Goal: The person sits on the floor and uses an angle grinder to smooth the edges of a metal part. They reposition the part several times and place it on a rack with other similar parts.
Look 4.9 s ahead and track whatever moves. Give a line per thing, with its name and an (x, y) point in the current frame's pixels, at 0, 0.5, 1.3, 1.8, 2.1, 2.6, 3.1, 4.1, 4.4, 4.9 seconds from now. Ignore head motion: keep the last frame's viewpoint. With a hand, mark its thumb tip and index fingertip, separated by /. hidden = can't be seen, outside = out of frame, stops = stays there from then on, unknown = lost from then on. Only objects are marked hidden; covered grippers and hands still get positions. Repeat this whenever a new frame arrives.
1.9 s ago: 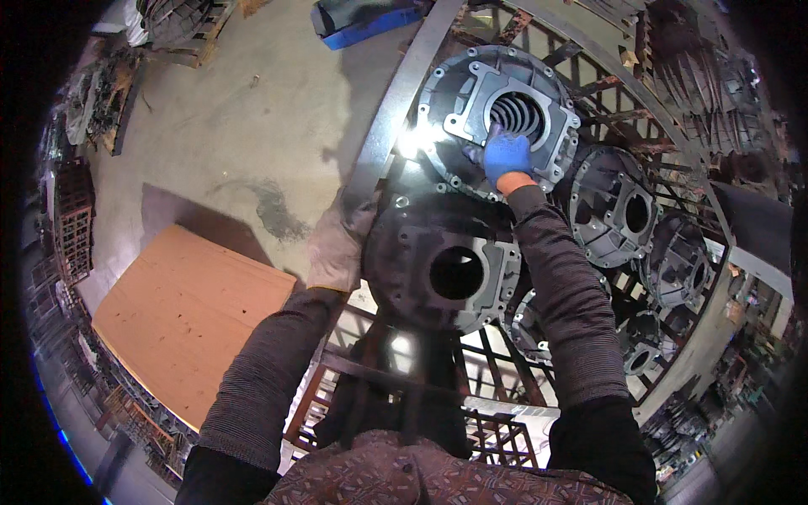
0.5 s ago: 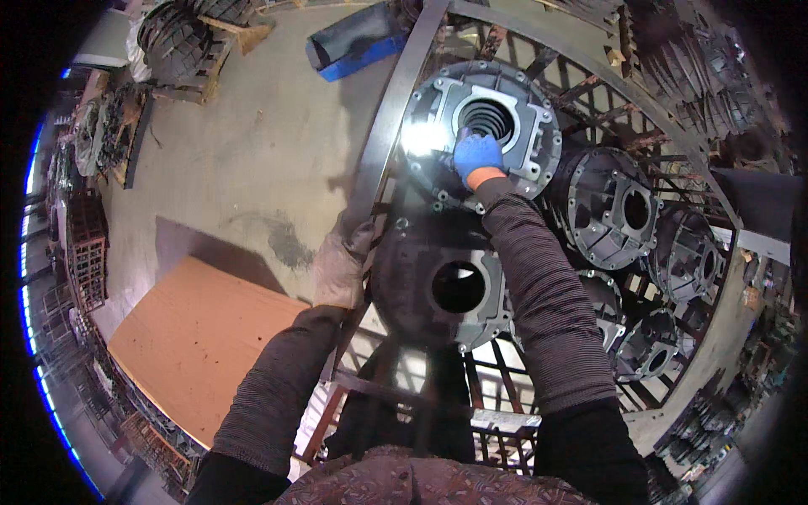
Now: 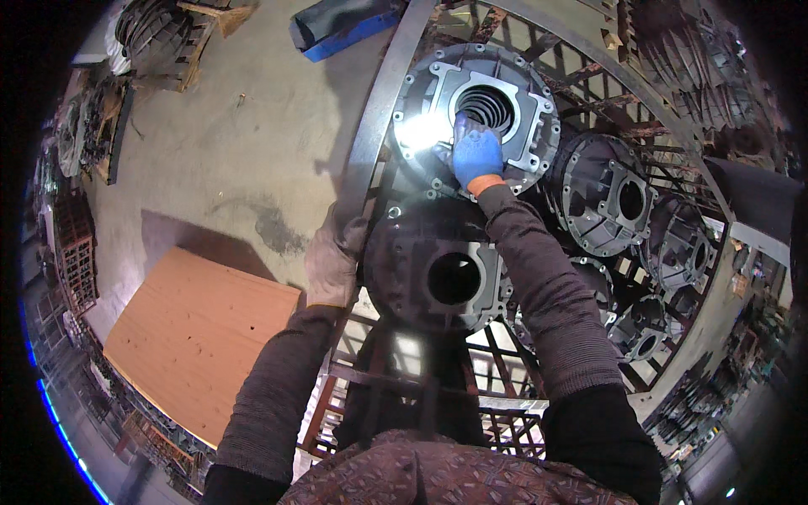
round cast metal housing: (475, 122) (477, 123) (492, 131) stops
round cast metal housing: (438, 268) (438, 268) (451, 273) (447, 263) (439, 245) (430, 228) (425, 224) (452, 274) (569, 311) (569, 311)
left hand: (366, 225)/(353, 211) (369, 229)/(354, 217) (460, 314)/(462, 281) (442, 314)/(435, 284) (433, 279)/(416, 261) (402, 237)/(402, 232) (397, 234)/(396, 216) (498, 326)/(502, 304) (580, 409)/(587, 397) (654, 465)/(653, 466)
right hand: (440, 147)/(464, 116) (447, 150)/(466, 122) (417, 460)/(415, 461) (429, 453)/(427, 451) (444, 458)/(441, 460) (453, 461)/(449, 459) (444, 453)/(438, 451) (437, 453)/(432, 448) (458, 447)/(454, 444) (529, 447)/(524, 444)

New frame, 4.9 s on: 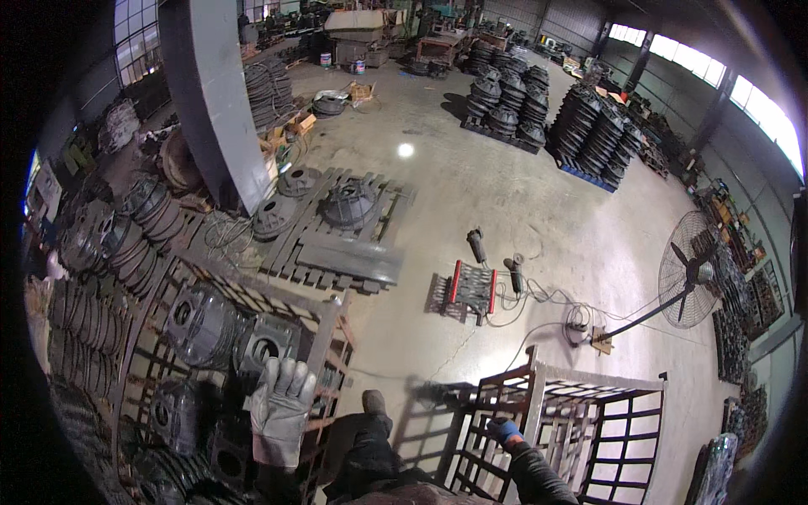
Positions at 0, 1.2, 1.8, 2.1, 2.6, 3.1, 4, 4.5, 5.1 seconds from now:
round cast metal housing: (348, 202) (348, 202) (348, 202) (349, 205) (355, 210) (350, 232) (366, 256) stops
angle grinder: (476, 244) (476, 244) (476, 244) (476, 244) (476, 244) (476, 244) (469, 236) (465, 232) (474, 219)
left hand: (274, 372)/(275, 374) (348, 282)/(347, 289) (342, 276)/(349, 282) (438, 291)/(439, 292) (458, 275)/(465, 281) (439, 296)/(447, 301) (375, 246)/(372, 249) (400, 230)/(392, 228) (443, 217)/(441, 214)
right hand: (486, 423)/(486, 427) (487, 237)/(482, 244) (411, 202)/(413, 204) (364, 208)/(363, 207) (350, 202)/(348, 204) (355, 229)/(353, 227) (396, 234)/(394, 233) (464, 255)/(467, 255) (467, 235)/(465, 239)

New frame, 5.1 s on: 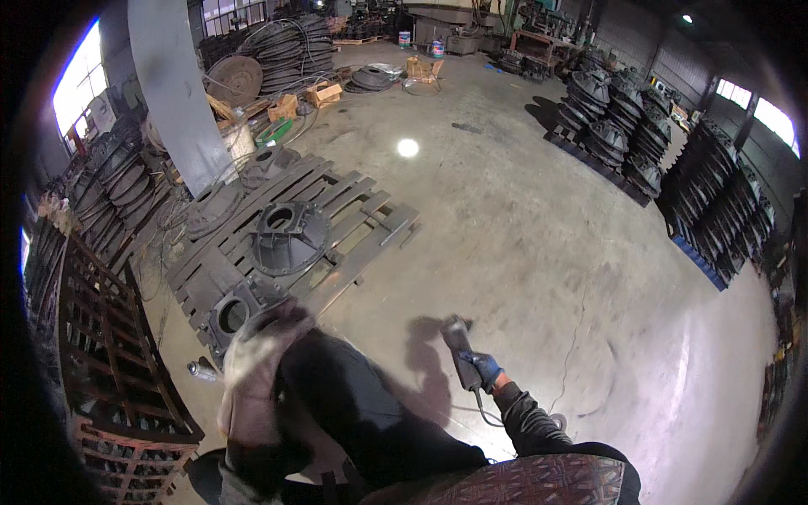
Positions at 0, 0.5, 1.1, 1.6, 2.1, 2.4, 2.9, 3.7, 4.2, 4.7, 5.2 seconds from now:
round cast metal housing: (246, 318) (246, 318) (246, 318) (246, 318) (246, 318) (246, 318) (252, 332) (269, 340) (266, 344) (259, 342) (267, 345)
angle grinder: (462, 353) (405, 377) outside outside (372, 429) (464, 307) (332, 312) (300, 353) (309, 347) (307, 344) (301, 354)
left hand: (297, 360)/(303, 341) (440, 351)/(451, 344) (421, 340)/(428, 339) (405, 329)/(418, 307) (322, 362)/(329, 338) (122, 363)/(123, 338) (209, 355)/(205, 341) (267, 332)/(252, 330) (256, 340)/(243, 341) (255, 332)/(260, 317) (259, 330)/(263, 318)
right hand: (464, 354)/(459, 358) (469, 361)/(424, 347) (431, 349)/(425, 342) (416, 350)/(414, 335) (447, 313)/(441, 297) (497, 268)/(495, 250) (395, 325)/(397, 309) (334, 373)/(327, 350) (335, 369)/(332, 347) (332, 365)/(332, 346) (332, 374)/(325, 350)

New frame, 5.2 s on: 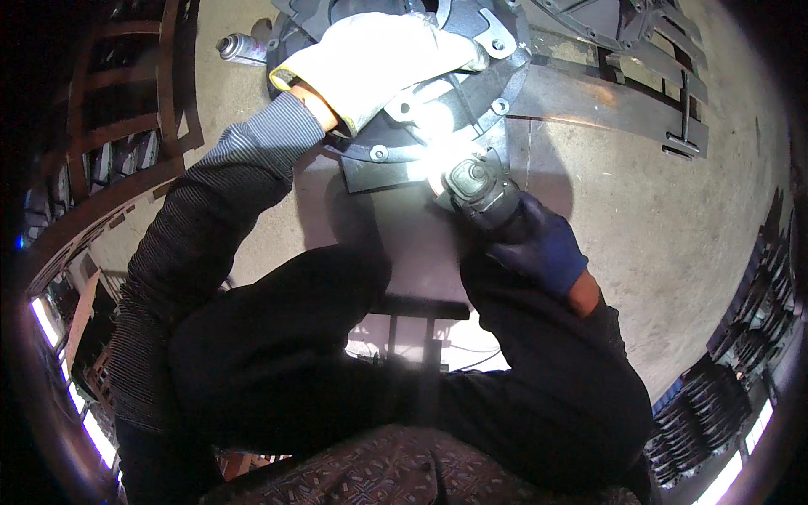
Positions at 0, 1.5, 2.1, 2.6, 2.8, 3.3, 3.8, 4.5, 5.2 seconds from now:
round cast metal housing: (401, 63) (400, 56) (403, 42) (401, 55) (403, 60) (405, 63) (402, 55) (403, 60) (406, 64)
angle grinder: (485, 196) (486, 184) (509, 186) (512, 185) (499, 187) (491, 187) (520, 192) (503, 182) (492, 186)
left hand: (435, 70)/(465, 53) (437, 73)/(451, 45) (385, 68)/(405, 44) (436, 83)/(455, 65) (428, 82)/(441, 57) (420, 78)/(428, 57) (388, 64)/(413, 39) (444, 81)/(472, 70) (444, 82)/(458, 65)
right hand: (490, 248)/(506, 188) (494, 237)/(512, 179) (500, 241)/(523, 192) (508, 241)/(528, 192) (500, 243)/(522, 189) (494, 242)/(516, 180) (513, 245)/(535, 200) (503, 240)/(527, 189) (496, 245)/(519, 185)

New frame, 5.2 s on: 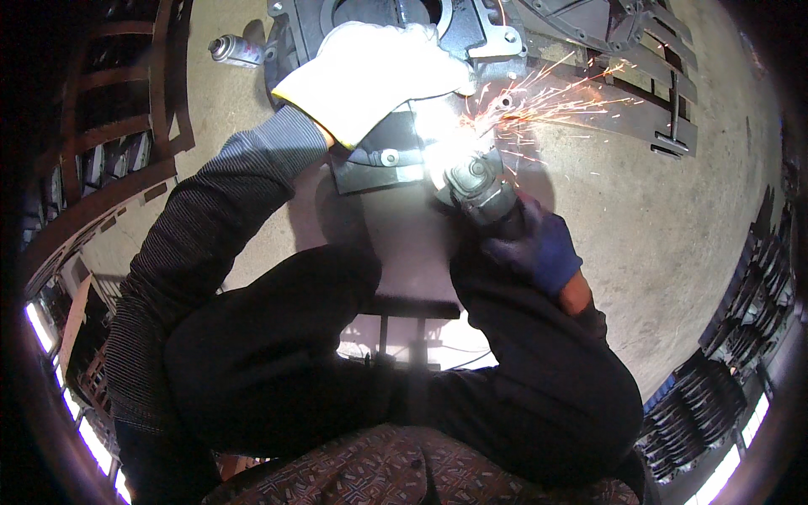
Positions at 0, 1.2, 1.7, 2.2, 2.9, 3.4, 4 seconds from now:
left hand: (434, 84)/(447, 67) (438, 83)/(450, 68) (433, 83)/(447, 69) (442, 78)/(424, 45) (438, 81)/(442, 56) (427, 77)/(425, 53) (431, 77)/(429, 51)

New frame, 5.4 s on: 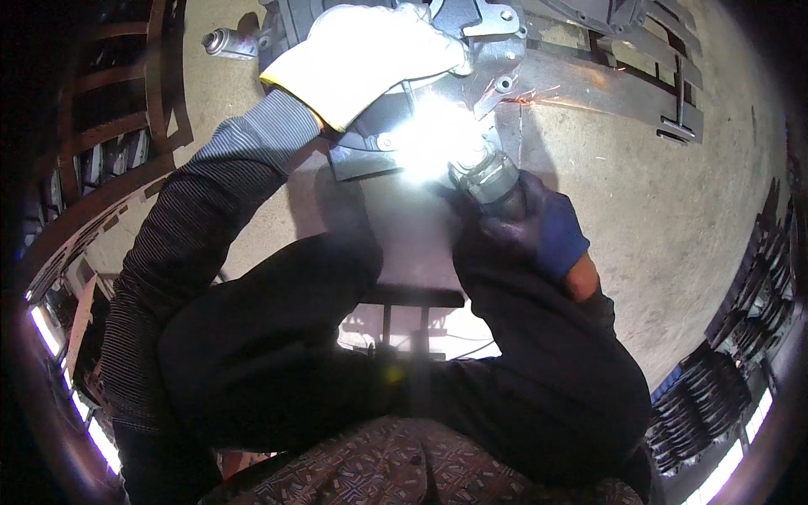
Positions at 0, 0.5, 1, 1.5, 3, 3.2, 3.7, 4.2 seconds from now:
angle grinder: (485, 170) (486, 175) (485, 172) (491, 186) (502, 185) (498, 184) (467, 181) (471, 176)
left hand: (421, 55)/(428, 37) (417, 54)/(425, 37) (423, 52)/(403, 26) (431, 59)/(422, 39) (412, 52)/(408, 25) (415, 51)/(431, 52) (453, 55)/(463, 56) (448, 64)/(458, 59)
right hand: (485, 228)/(509, 174) (485, 229)/(510, 178) (485, 225)/(507, 162) (492, 241)/(514, 181) (507, 245)/(524, 191) (503, 244)/(520, 191) (479, 240)/(496, 178) (479, 235)/(496, 181)

